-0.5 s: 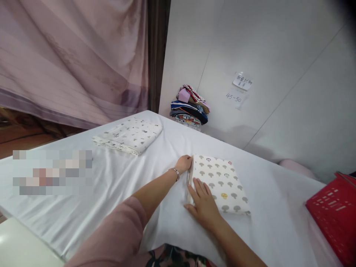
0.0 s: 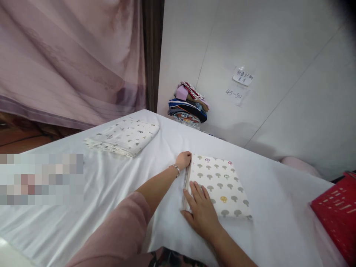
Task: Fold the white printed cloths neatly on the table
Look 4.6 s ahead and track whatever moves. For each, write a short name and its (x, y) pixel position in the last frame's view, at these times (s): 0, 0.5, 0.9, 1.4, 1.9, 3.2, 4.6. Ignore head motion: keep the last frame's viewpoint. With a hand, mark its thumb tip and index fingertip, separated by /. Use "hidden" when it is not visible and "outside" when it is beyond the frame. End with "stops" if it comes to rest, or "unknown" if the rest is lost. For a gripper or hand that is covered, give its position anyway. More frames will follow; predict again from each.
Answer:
folded white cloth with grey mushroom print: (217, 185) (218, 185) (219, 184) (221, 187) (215, 187) (203, 186) (208, 188)
left hand: (191, 157)/(193, 157) (193, 153)/(192, 159) (192, 157)/(190, 160) (203, 169)/(205, 164) (196, 183)/(190, 169) (185, 156)/(182, 154) (181, 157)/(176, 160)
right hand: (183, 211)/(184, 190) (183, 211)/(184, 190) (183, 210)/(184, 189) (182, 214)/(183, 192) (239, 191)/(243, 181) (224, 186)/(224, 185) (177, 229)/(174, 207)

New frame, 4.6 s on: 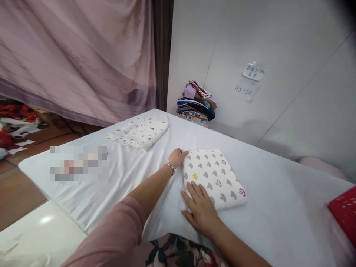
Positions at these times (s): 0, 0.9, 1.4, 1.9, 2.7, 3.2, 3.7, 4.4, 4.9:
folded white cloth with grey mushroom print: (213, 178) (207, 182) (208, 182) (209, 190) (206, 188) (208, 192) (208, 192) (209, 190) (210, 188)
left hand: (188, 151)/(184, 154) (189, 165)/(181, 157) (189, 165)/(182, 158) (191, 177)/(183, 165) (198, 173)/(192, 160) unknown
right hand: (184, 212)/(181, 193) (221, 175)/(221, 165) (228, 178)/(233, 172) (228, 192)/(229, 189) (211, 184)/(213, 172) (161, 206)/(150, 191) (170, 194)/(157, 184) (217, 175)/(217, 163) (224, 175)/(227, 166)

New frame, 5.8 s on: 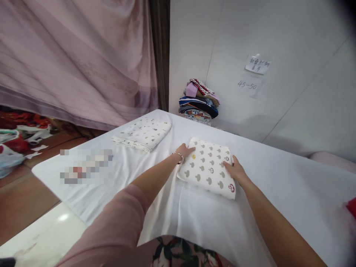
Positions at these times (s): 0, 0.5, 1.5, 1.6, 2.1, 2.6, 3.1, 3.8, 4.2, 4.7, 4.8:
folded white cloth with grey mushroom print: (209, 167) (209, 170) (208, 168) (208, 168) (207, 168) (193, 169) (192, 169) (194, 177) (193, 182) stops
left hand: (195, 149)/(187, 147) (195, 163)/(187, 158) (193, 171)/(185, 161) (192, 170)/(184, 161) (191, 169)/(182, 160) (171, 155)/(166, 151) (170, 155)/(167, 153) (173, 155)/(169, 150) (176, 158)/(170, 152) (176, 160)/(173, 152) (176, 160)/(173, 152)
right hand: (224, 162)/(234, 156) (227, 180)/(235, 170) (214, 197)/(212, 182) (214, 196)/(211, 181) (224, 185)/(224, 174) (214, 195)/(209, 184) (226, 162)/(226, 157) (222, 180)/(222, 181) (219, 179)/(218, 168) (198, 160)/(202, 151) (198, 160)/(202, 151)

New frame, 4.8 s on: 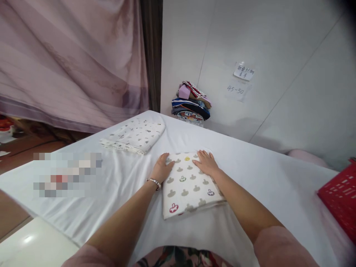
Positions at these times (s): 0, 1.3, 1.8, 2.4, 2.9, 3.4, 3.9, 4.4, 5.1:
folded white cloth with grey mushroom print: (191, 182) (194, 183) (194, 183) (195, 182) (202, 176) (206, 172) stops
left hand: (172, 162)/(169, 154) (172, 161)/(170, 154) (172, 161)/(170, 154) (172, 161)/(170, 154) (172, 160)/(169, 154) (185, 169)/(181, 160) (184, 175)/(181, 160) (183, 173)/(183, 163) (182, 186)/(194, 176)
right hand: (194, 160)/(197, 152) (211, 165)/(217, 162) (211, 166)/(213, 170) (212, 166)/(211, 166) (221, 164)/(221, 162) unknown

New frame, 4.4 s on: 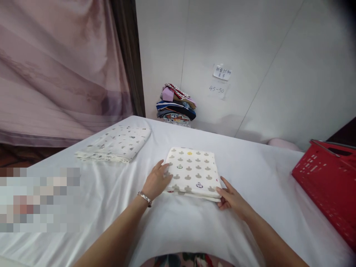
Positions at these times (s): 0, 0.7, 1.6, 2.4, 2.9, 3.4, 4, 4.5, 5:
folded white cloth with grey mushroom print: (192, 172) (192, 171) (192, 172) (190, 172) (190, 172) (190, 172) (193, 172) (189, 165) (190, 163)
left hand: (172, 176)/(171, 166) (172, 189)/(184, 177) (165, 190)/(175, 184) (184, 168)/(181, 158) (183, 168)/(181, 159) (191, 158)/(188, 151) (184, 161)/(180, 152) (175, 151)/(171, 144) (169, 154)/(167, 149)
right hand: (218, 187)/(221, 177) (227, 198)/(220, 188) (222, 199)/(214, 191) (193, 175)/(194, 166) (189, 158)/(192, 151) (191, 158)/(192, 151) (204, 156)/(204, 152) (206, 156)/(208, 154) (208, 158)/(209, 159)

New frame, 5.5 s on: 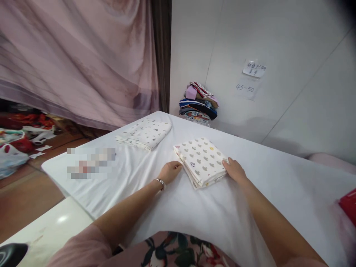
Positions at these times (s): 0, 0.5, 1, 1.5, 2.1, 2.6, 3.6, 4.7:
left hand: (181, 166)/(182, 167) (191, 181)/(194, 181) (192, 183)/(197, 181) (191, 180)/(196, 178) (191, 182)/(197, 180) (188, 175)/(192, 173) (188, 158)/(189, 153) (189, 152)/(187, 146)
right hand: (224, 161)/(227, 159) (202, 189)/(198, 173) (204, 175)/(203, 179) (207, 185)/(197, 175) (207, 179)/(200, 171) (207, 185)/(197, 177) (192, 192)/(187, 181) (211, 161)/(212, 155)

